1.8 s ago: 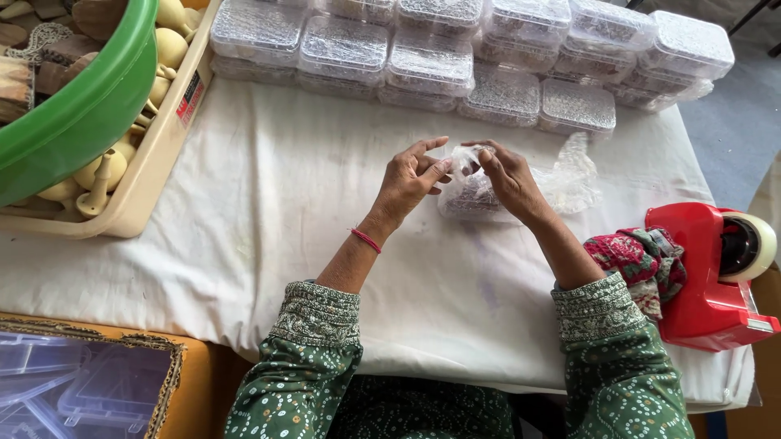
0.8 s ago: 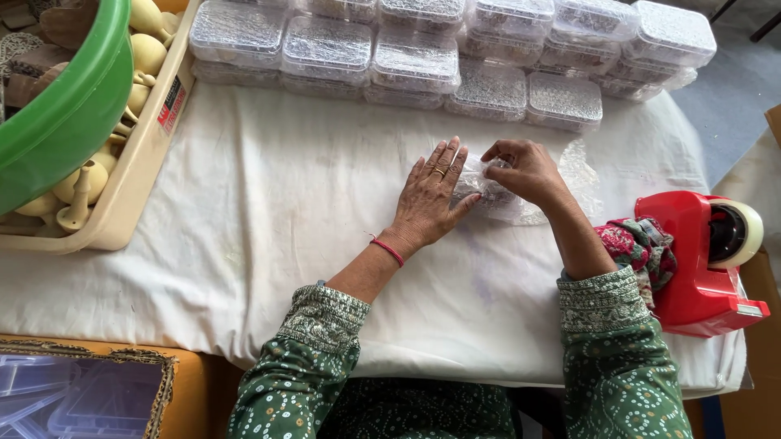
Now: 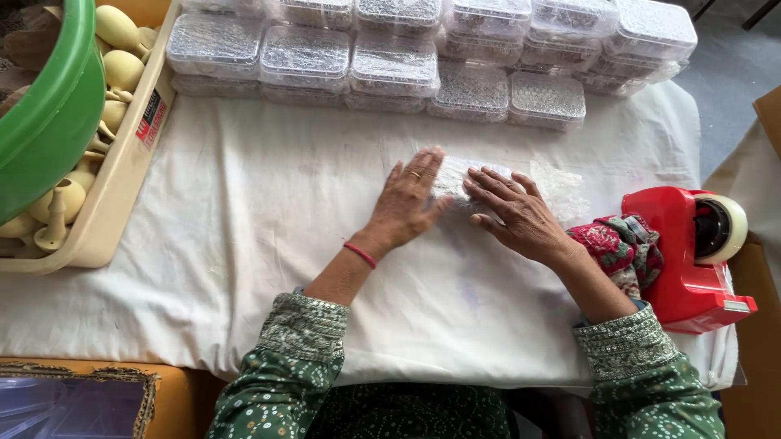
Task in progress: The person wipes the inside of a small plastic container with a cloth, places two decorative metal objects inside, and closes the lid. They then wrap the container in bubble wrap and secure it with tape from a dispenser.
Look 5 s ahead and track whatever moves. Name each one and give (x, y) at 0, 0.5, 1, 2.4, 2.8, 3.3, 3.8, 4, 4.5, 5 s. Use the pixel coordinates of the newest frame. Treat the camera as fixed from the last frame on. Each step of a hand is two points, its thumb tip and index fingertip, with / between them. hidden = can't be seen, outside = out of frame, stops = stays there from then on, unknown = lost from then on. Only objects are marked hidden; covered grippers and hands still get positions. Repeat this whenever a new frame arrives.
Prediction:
small clear plastic container: (464, 184) (466, 187) (443, 176) (447, 179) stops
bubble wrap sheet: (476, 180) (478, 183) (472, 172) (467, 173) (462, 173) (460, 172) (471, 174) (470, 172) (476, 182) (474, 181)
left hand: (447, 195)/(439, 153) (455, 223)/(449, 149) (437, 196)/(429, 155) (429, 183)/(435, 155) (431, 183)/(436, 154) (433, 185)/(440, 155) (442, 192)/(451, 161) (450, 190)/(459, 155) (457, 194)/(482, 167) (456, 195)/(488, 173)
right hand: (473, 220)/(465, 182) (471, 220)/(463, 182) (448, 212)/(436, 174) (444, 187)/(449, 185) (437, 185)/(450, 181) (454, 184)/(462, 163) (461, 200)/(454, 171) (473, 193)/(469, 171) (504, 188)/(504, 183) (493, 189)/(517, 150)

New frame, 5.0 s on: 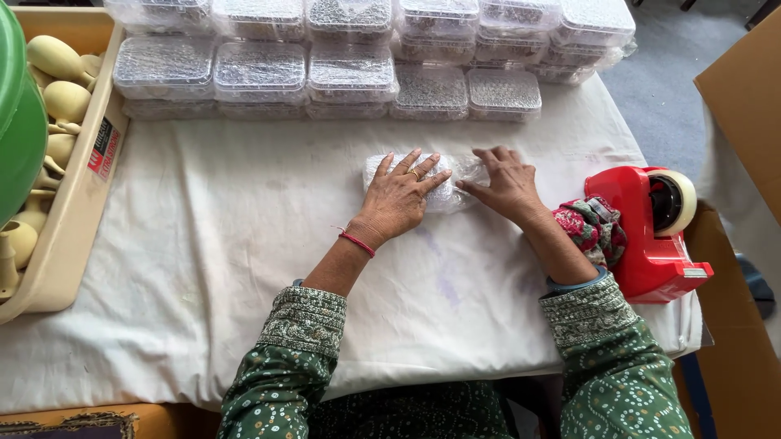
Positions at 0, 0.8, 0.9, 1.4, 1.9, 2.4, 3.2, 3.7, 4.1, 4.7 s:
bubble wrap sheet: (437, 180) (431, 180) (432, 180) (435, 180) (433, 178) (431, 175) (425, 166) (421, 173) stops
left hand: (420, 196)/(449, 171) (422, 195)/(453, 176) (422, 195)/(452, 176) (415, 190)/(436, 156) (420, 194)/(432, 176) (422, 192)/(433, 176) (426, 164)/(396, 132) (408, 170)/(407, 128) (405, 156)/(398, 131) (398, 171)/(406, 139)
right hand: (456, 187)/(475, 147) (482, 191)/(455, 173) (480, 193)/(458, 183) (460, 190)/(481, 155) (469, 182)/(481, 164) (458, 170)/(466, 152) (460, 162)/(447, 165) (416, 206)/(425, 163) (427, 184)/(430, 167) (407, 212)/(407, 181)

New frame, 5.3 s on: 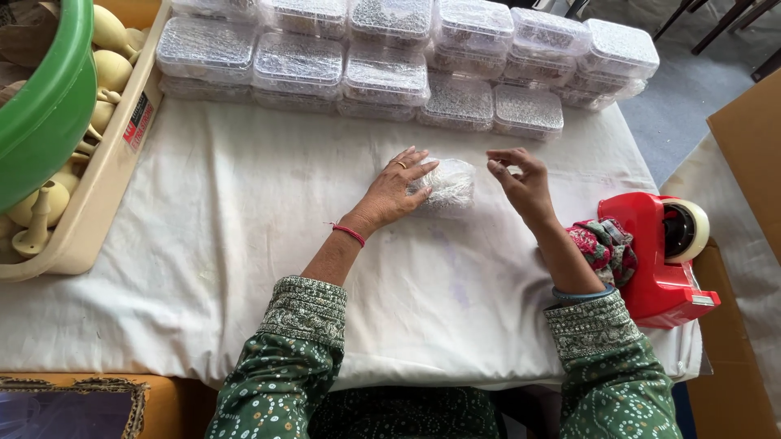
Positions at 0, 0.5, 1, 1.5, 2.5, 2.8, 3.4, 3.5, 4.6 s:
left hand: (432, 189)/(436, 163) (431, 192)/(433, 154) (426, 190)/(439, 165) (430, 181)/(437, 156) (424, 190)/(432, 168) (424, 190)/(431, 168) (421, 187)/(425, 162) (421, 187)/(423, 159) (437, 211)/(430, 166)
right hand: (491, 163)/(487, 154) (476, 169)/(474, 170) (456, 170)/(454, 151) (437, 195)/(436, 166) (476, 183)/(474, 186) (467, 183)/(468, 182) (447, 200)/(446, 173) (446, 200)/(443, 173) (465, 203)/(466, 170)

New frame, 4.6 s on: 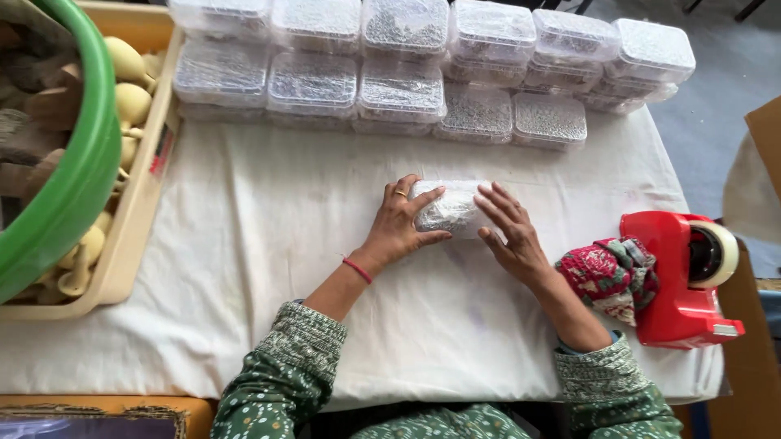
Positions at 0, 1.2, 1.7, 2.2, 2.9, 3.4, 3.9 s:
small clear plastic container: (447, 209) (454, 213) (459, 209) (452, 208) (455, 208) (460, 212) (461, 214)
strip of clear tape: hidden hidden (735, 312) (724, 290) (734, 337) (742, 345) (485, 220)
left hand: (449, 238)/(443, 190) (438, 222)/(433, 194) (442, 217)/(436, 190) (437, 217)/(430, 190) (439, 218)/(433, 190) (445, 220)/(436, 193) (450, 221)/(441, 192)
right hand: (479, 229)/(480, 195) (537, 268)/(544, 244) (757, 315)/(750, 307) (732, 305)/(730, 301) (744, 339)/(741, 342) (740, 356)/(747, 361) (490, 225)/(494, 221)

